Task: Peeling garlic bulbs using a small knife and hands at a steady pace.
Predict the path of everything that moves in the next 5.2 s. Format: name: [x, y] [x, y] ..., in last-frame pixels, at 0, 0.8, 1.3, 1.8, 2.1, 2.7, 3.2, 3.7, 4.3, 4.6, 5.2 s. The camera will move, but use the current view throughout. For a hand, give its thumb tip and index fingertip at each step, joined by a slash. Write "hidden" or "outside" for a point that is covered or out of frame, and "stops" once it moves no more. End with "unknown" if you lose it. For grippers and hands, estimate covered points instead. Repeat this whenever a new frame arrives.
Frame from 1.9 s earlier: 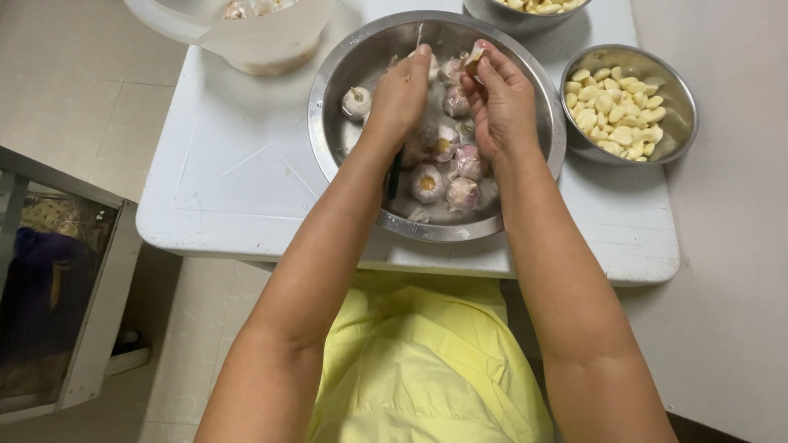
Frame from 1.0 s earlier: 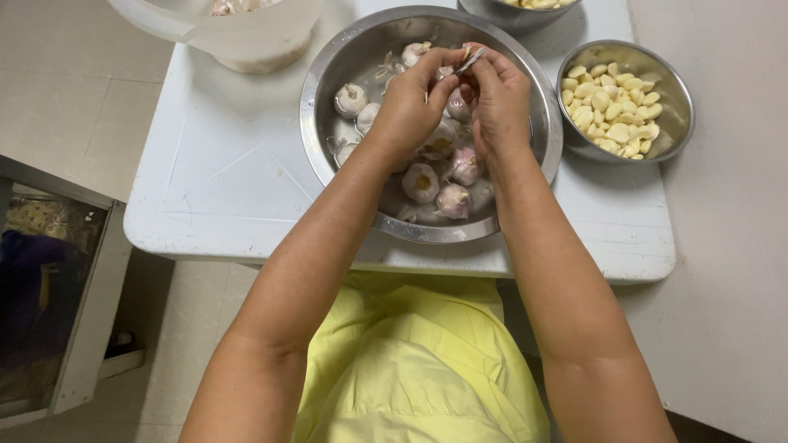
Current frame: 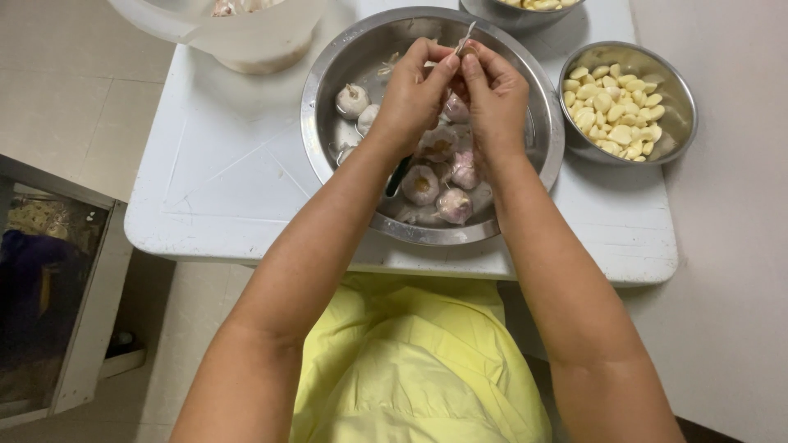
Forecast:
small knife with dark green handle: [430, 111] [429, 109] [408, 101] [416, 104] [426, 107] [432, 117] [432, 117] [429, 117] [426, 120] [424, 117] [436, 114]
garlic cloves: [465, 49] [468, 47] [469, 59] [462, 70] [471, 54] [471, 49] [475, 49] [469, 53] [472, 64] [469, 60] [481, 53]
left hand: [455, 56]/[454, 63] [455, 54]/[453, 63] [427, 35]/[426, 43] [432, 37]/[436, 41] [449, 52]/[455, 49] [463, 62]/[471, 49] [460, 59]/[469, 52] [454, 65]/[466, 55] [455, 73]/[465, 65] [451, 62]/[459, 53] [468, 75]/[479, 45]
right hand: [464, 57]/[461, 42] [464, 51]/[464, 38] [473, 68]/[470, 39] [461, 66]/[460, 44] [474, 55]/[479, 32] [479, 50]/[485, 26] [474, 51]/[479, 36] [462, 64]/[472, 40] [482, 75]/[468, 55] [483, 67]/[474, 53] [495, 43]/[481, 38]

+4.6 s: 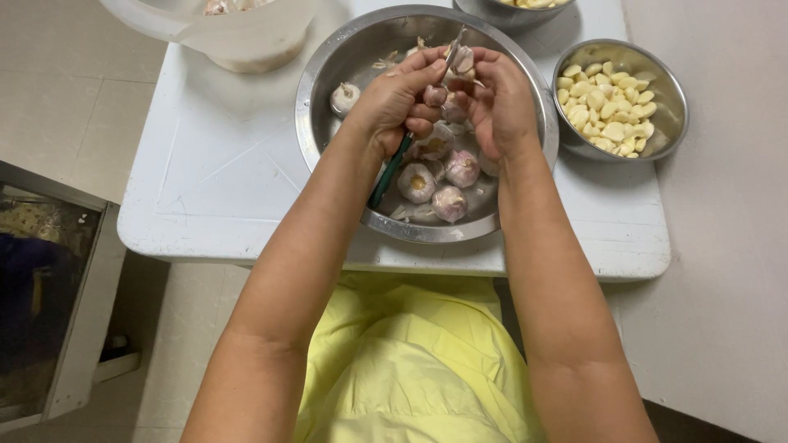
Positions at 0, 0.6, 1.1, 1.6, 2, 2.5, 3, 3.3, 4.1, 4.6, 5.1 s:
small knife with dark green handle: [419, 118] [431, 115] [431, 111] [429, 113] [436, 111] [434, 110] [436, 104] [428, 110] [430, 115] [426, 118] [426, 125]
left hand: [445, 63]/[453, 54] [462, 76]/[473, 46] [461, 79]/[473, 56] [460, 63]/[466, 62] [466, 82]/[476, 61] [460, 84]/[469, 66] [461, 72]/[458, 74] [456, 59]/[451, 68] [458, 62]/[459, 55] [454, 59]/[459, 56] [453, 71]/[461, 66]
right hand: [476, 68]/[467, 54] [488, 44]/[474, 40] [476, 56]/[471, 53] [475, 56]/[469, 50] [482, 53]/[470, 53] [471, 64]/[466, 60] [465, 62]/[459, 66] [472, 54]/[461, 54] [464, 60]/[472, 40] [463, 57]/[467, 41] [461, 69]/[462, 57]

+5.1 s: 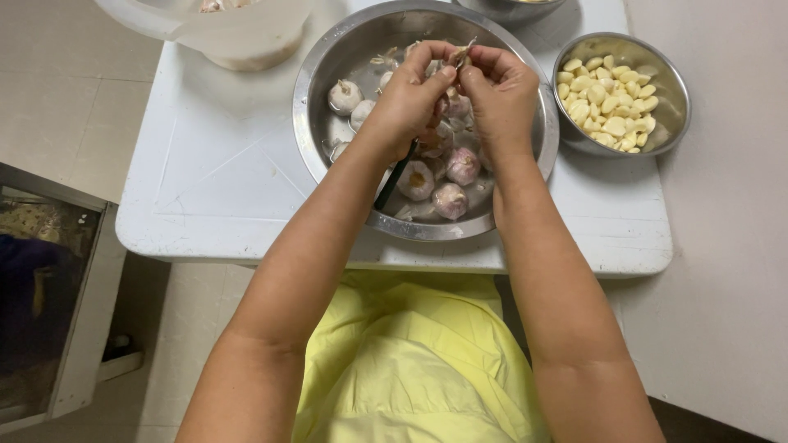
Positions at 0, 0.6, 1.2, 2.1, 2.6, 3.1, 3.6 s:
left hand: [452, 67]/[460, 62] [449, 62]/[455, 58] [449, 54]/[457, 50] [453, 64]/[468, 57] [459, 65]/[469, 45] [451, 61]/[465, 44] [446, 62]/[462, 46]
right hand: [460, 65]/[461, 52] [475, 64]/[467, 47] [466, 56]/[467, 41] [469, 51]/[475, 40] [469, 52]/[473, 32] [468, 50]/[469, 36] [468, 48]/[469, 38]

